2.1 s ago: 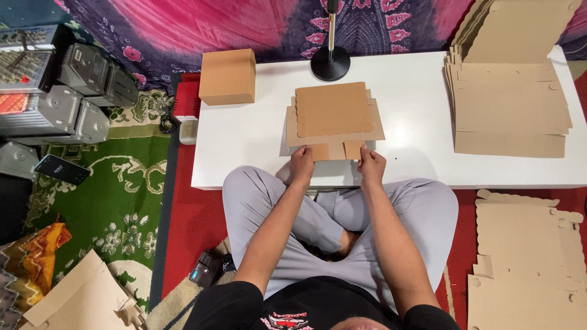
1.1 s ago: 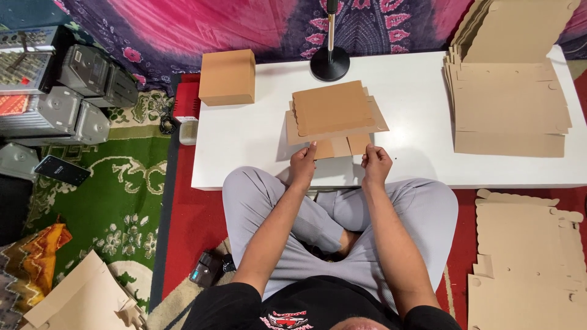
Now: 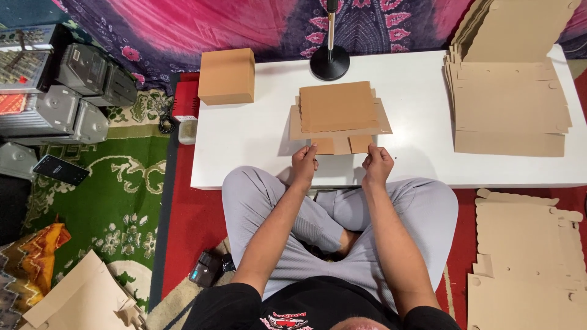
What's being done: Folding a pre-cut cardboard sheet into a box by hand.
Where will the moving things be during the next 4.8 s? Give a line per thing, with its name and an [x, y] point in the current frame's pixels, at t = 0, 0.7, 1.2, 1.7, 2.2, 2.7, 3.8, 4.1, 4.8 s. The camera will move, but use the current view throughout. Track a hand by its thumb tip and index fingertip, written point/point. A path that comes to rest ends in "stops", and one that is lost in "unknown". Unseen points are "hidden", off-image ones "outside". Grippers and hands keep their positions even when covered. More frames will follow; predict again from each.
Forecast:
left hand: [315, 144]/[314, 156] [311, 145]/[316, 155] [310, 146]/[314, 151] [311, 147]/[314, 147] [312, 146]/[313, 150] [308, 150]/[303, 144] [310, 149]/[307, 144] [310, 147]/[307, 137] [300, 137]/[304, 140]
right hand: [371, 144]/[369, 153] [367, 149]/[367, 151] [369, 143]/[365, 155] [366, 149]/[364, 150] [364, 151]/[365, 151] [365, 153]/[370, 144] stops

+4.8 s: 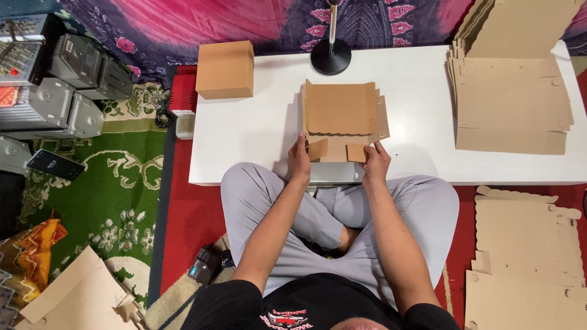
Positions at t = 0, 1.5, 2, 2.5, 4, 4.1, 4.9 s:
pre-cut brown cardboard box sheet: [342, 121] [343, 125] [345, 119] [346, 115] [334, 131] [330, 132] [324, 139]
left hand: [302, 131]/[305, 134] [314, 137]/[307, 126] [315, 145]/[308, 125] [320, 147]/[304, 123] [311, 144]/[312, 134] [332, 151]/[333, 141] [362, 177]/[359, 165]
right hand: [366, 147]/[371, 139] [365, 153]/[369, 139] [367, 152]/[374, 136] [368, 150]/[379, 132] [364, 155]/[365, 155] [362, 156]/[363, 159] [361, 154]/[366, 146]

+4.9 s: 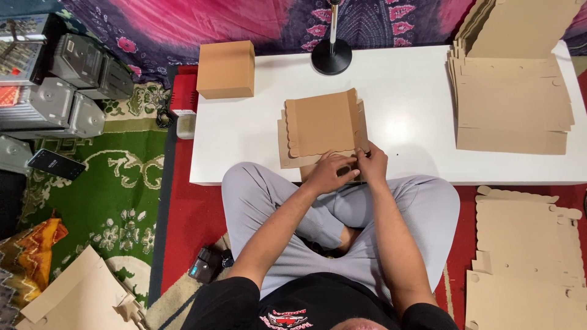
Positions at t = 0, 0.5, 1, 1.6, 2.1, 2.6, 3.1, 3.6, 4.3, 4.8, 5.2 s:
pre-cut brown cardboard box sheet: [323, 135] [318, 135] [313, 136] [312, 134] [320, 135] [329, 132] [336, 130] [335, 134] [329, 110] [324, 111] [322, 110]
left hand: [360, 171]/[357, 160] [350, 185]/[349, 179] [349, 155]/[341, 141] [338, 152]/[339, 134] [344, 153]/[344, 140] [349, 155]/[347, 146] [360, 162]/[363, 153] [349, 132]/[344, 102] [324, 147]/[325, 128] [337, 153]/[332, 126] [337, 158]/[336, 125]
right hand: [359, 149]/[364, 142] [352, 154]/[355, 141] [349, 163]/[347, 145] [354, 165]/[345, 149] [352, 148]/[356, 141] [353, 141]/[363, 130] [363, 142]/[362, 134] [371, 146]/[367, 136] [349, 149]/[355, 136] [339, 164]/[338, 149] [344, 166]/[343, 153]

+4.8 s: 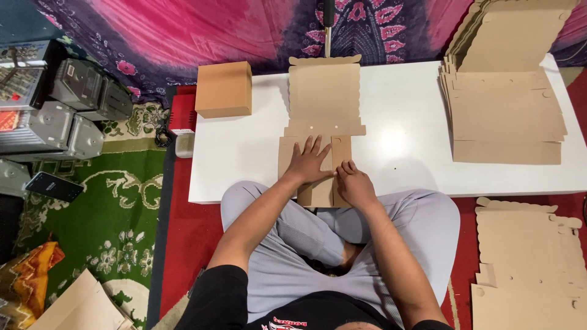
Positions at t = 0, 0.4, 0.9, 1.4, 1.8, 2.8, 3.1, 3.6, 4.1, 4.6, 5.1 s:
right hand: [339, 183]/[338, 168] [344, 184]/[343, 171] [343, 179]/[344, 166] [341, 149]/[344, 135] [341, 177]/[344, 157] [340, 161]/[345, 141] [343, 162]/[344, 141] [345, 199]/[346, 180] [342, 186]/[346, 167] [346, 153]/[346, 136] [341, 186]/[345, 166]

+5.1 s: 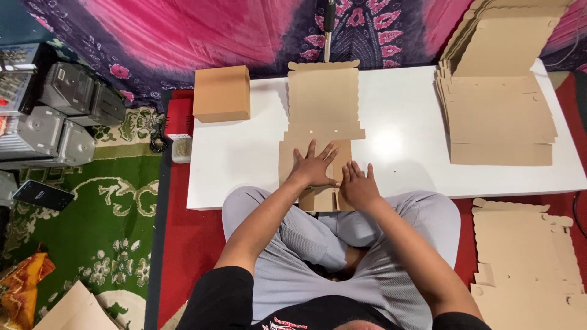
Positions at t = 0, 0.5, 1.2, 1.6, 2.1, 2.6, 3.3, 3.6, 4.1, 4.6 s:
pre-cut brown cardboard box sheet: [321, 135] [324, 139] [328, 138] [334, 134] [332, 134] [327, 139] [332, 140] stops
left hand: [339, 186]/[336, 152] [328, 174]/[324, 154] [302, 170]/[280, 151] [304, 159]/[284, 147] [302, 183]/[309, 169] [297, 180]/[302, 177] [311, 190]/[311, 179] [317, 189]/[315, 160] [315, 176]/[312, 153] [314, 187]/[313, 165]
right hand: [342, 189]/[345, 168] [350, 209]/[348, 189] [350, 202]/[347, 187] [349, 200]/[349, 187] [350, 199]/[349, 190] [350, 199]/[350, 193] [337, 188]/[330, 173] [323, 189]/[320, 174] stops

